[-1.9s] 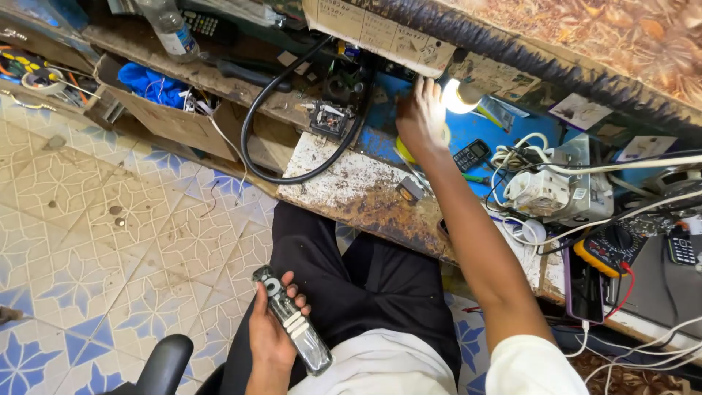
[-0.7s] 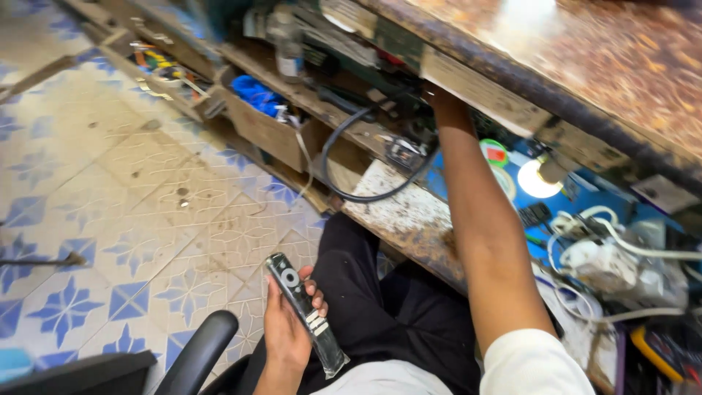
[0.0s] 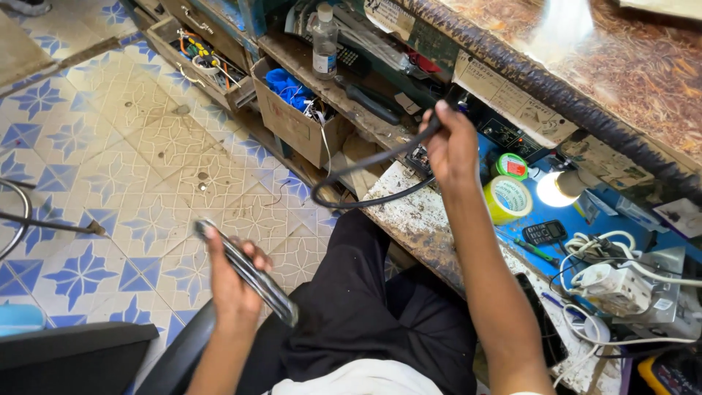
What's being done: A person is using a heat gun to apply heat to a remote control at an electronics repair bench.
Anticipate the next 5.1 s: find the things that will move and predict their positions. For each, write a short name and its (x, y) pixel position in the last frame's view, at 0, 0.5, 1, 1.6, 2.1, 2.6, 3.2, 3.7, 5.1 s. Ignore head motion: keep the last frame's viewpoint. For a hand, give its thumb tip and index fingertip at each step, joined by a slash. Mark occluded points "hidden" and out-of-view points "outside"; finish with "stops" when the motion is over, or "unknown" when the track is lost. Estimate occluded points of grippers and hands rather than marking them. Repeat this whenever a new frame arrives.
black plastic-wrapped remote control: (248, 272) (255, 227) (267, 215) (264, 210) (255, 213) stops
black heat gun with hose: (444, 112) (386, 222) (347, 262) (316, 292) (312, 292) stops
left hand: (207, 231)/(235, 244) (240, 215)/(243, 218) (251, 198)/(275, 190) (250, 195)/(268, 192) (243, 202)/(253, 194) (242, 201)/(251, 194) (242, 201)/(250, 195) (243, 201)/(249, 200) (245, 200)/(249, 203)
right hand: (441, 107)/(441, 108) (443, 259)/(398, 241) (368, 330)/(377, 273) (328, 314)/(332, 292) (320, 317)/(324, 291) (320, 311)/(325, 290) (320, 312)/(324, 290) (318, 311)/(323, 287) (316, 311)/(319, 286)

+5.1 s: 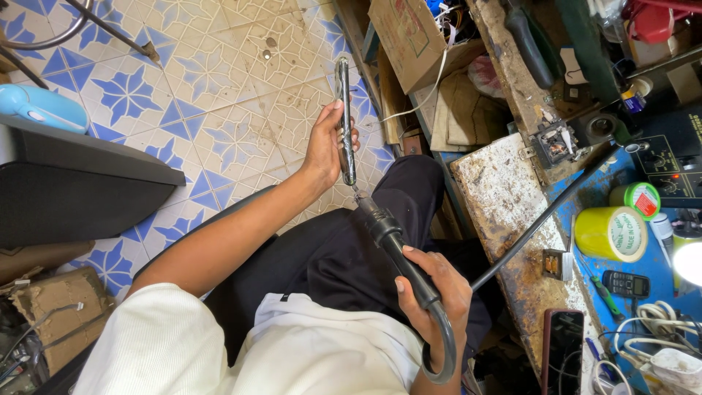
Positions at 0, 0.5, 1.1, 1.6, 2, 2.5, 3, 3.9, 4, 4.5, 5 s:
black plastic-wrapped remote control: (346, 121) (347, 121) (353, 120) (353, 120) (347, 121) (342, 119) (343, 120) (342, 125) (343, 128) (351, 139) (353, 143)
black heat gun with hose: (396, 250) (398, 238) (405, 241) (407, 245) (409, 248) (422, 247) stops
left hand: (343, 103)/(343, 108) (343, 104)/(345, 109) (352, 107)/(354, 98) (353, 107)/(354, 97) (345, 100)/(368, 97) (331, 94)/(372, 100) (330, 93)/(372, 105) (334, 94)/(363, 121) (336, 95)/(371, 114) (355, 107)/(388, 110) (353, 106)/(386, 101)
right hand: (397, 279)/(406, 251) (402, 273)/(414, 245) (411, 274)/(423, 248) (413, 277)/(422, 249) (420, 282)/(429, 256) (437, 280)/(446, 256) (446, 281)/(450, 255) (457, 283)/(453, 258) (456, 285)/(453, 259) (450, 289)/(452, 260) (443, 288)/(449, 260)

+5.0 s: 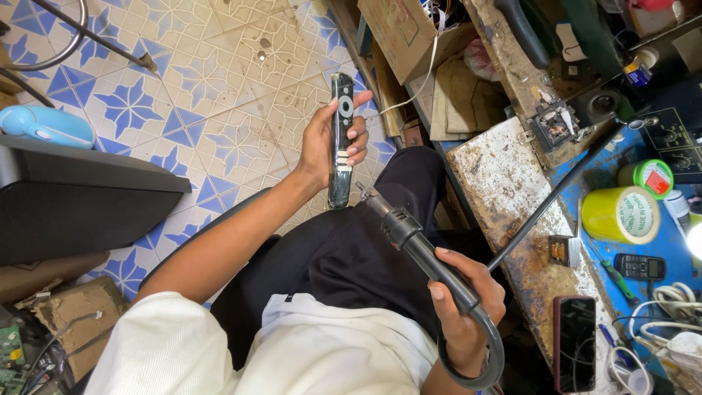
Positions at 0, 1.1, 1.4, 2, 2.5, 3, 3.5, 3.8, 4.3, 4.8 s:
black plastic-wrapped remote control: (341, 140) (374, 173) (374, 166) (384, 168) (382, 171) (364, 161) (393, 190) (395, 191) (391, 166) (402, 181)
black heat gun with hose: (417, 246) (418, 189) (438, 190) (457, 195) (454, 195) (454, 189) (659, 263) (683, 141) hidden hidden
left hand: (338, 103)/(372, 94) (388, 172)/(392, 134) (391, 173)/(402, 137) (411, 200)/(417, 177) (408, 202)/(408, 182) (383, 172)/(391, 149) (390, 173)/(421, 193) (398, 177)/(418, 198) (392, 173)/(395, 169) (389, 184)/(413, 175)
right hand: (435, 284)/(441, 254) (391, 228)/(393, 217) (387, 227)/(409, 218) (406, 224)/(427, 218) (407, 228)/(425, 221) (416, 235)/(429, 220) (616, 322)/(657, 307) (664, 143)/outside (690, 91)/(680, 84) (444, 185)/(483, 154)

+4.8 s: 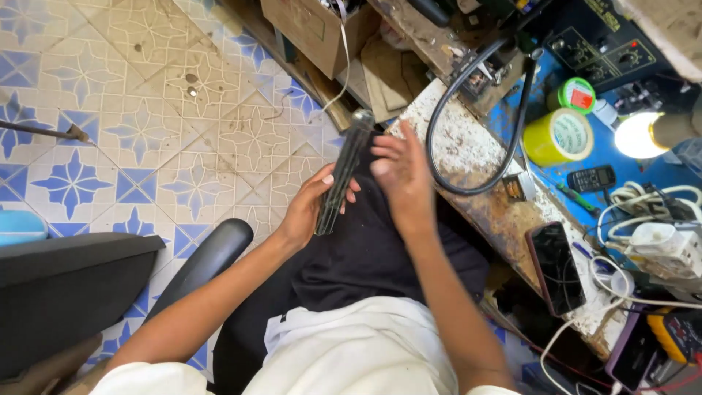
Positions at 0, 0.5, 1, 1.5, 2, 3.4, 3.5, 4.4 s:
black plastic-wrapped remote control: (343, 172) (398, 198) (399, 203) (402, 202) (401, 203) (402, 199) (402, 199) (411, 195)
left hand: (330, 179)/(353, 163) (374, 230)/(386, 224) (378, 232)/(387, 230) (379, 233)/(389, 229) (377, 234)/(388, 228) (380, 229)/(386, 229) (381, 227)/(386, 228) (385, 238)/(390, 247)
right hand: (377, 164)/(406, 123) (415, 176)/(406, 132) (402, 173)/(398, 165) (402, 175)/(397, 170) (400, 177)/(398, 172) (402, 174)/(397, 169) (402, 174)/(397, 169) (432, 165)/(418, 167)

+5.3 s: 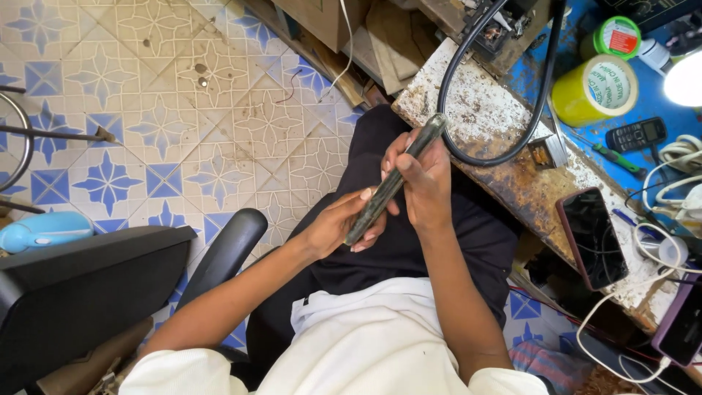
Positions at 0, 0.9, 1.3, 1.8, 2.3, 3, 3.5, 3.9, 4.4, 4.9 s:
black plastic-wrapped remote control: (395, 180) (391, 179) (382, 180) (384, 176) (363, 161) (347, 156) (315, 124) (299, 119) (292, 122) (304, 127)
black heat gun with hose: hidden hidden hidden hidden hidden hidden hidden outside (459, 217) (411, 216)
left hand: (367, 190)/(395, 207) (363, 189)/(394, 203) (369, 200)/(391, 194) (372, 212)/(388, 190) (358, 200)/(369, 173) (359, 188)/(361, 170) (335, 159)/(331, 144) (327, 148)/(310, 149) (301, 131)/(304, 156) (294, 130)/(316, 155)
right hand: (400, 155)/(406, 142) (410, 144)/(392, 148) (406, 141)/(373, 127) (411, 142)/(374, 121) (358, 187)/(353, 143) (504, 52)/(480, 55) outside outside (489, 275)/(508, 238) (435, 253)/(441, 225)

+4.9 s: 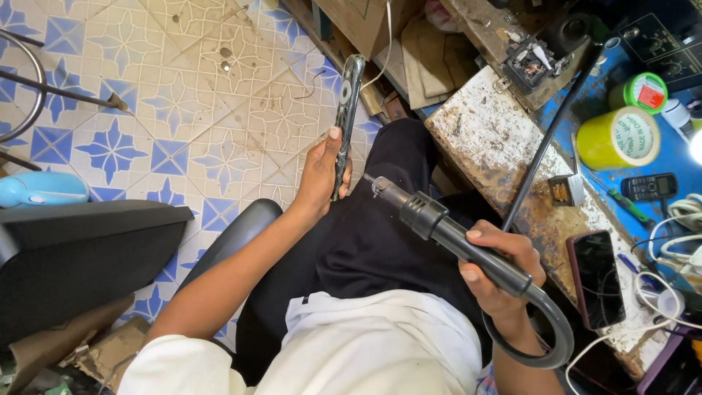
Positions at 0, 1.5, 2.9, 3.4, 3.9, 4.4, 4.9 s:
black plastic-wrapped remote control: (344, 127) (353, 133) (337, 117) (324, 117) (321, 118) (328, 144) (344, 159)
black heat gun with hose: (444, 230) (438, 224) (443, 234) (430, 240) (423, 243) (437, 235) (453, 215)
left hand: (335, 128)/(349, 157) (336, 129)/(354, 162) (325, 121)/(354, 109) (312, 120)/(342, 107) (309, 119)/(340, 107) (317, 122)/(345, 141) (336, 127)/(379, 158)
right hand: (466, 270)/(472, 243) (454, 253)/(461, 232) (456, 258)/(461, 235) (440, 267)/(440, 244) (430, 273)/(432, 249) (450, 270)/(455, 245) (461, 250)/(473, 224)

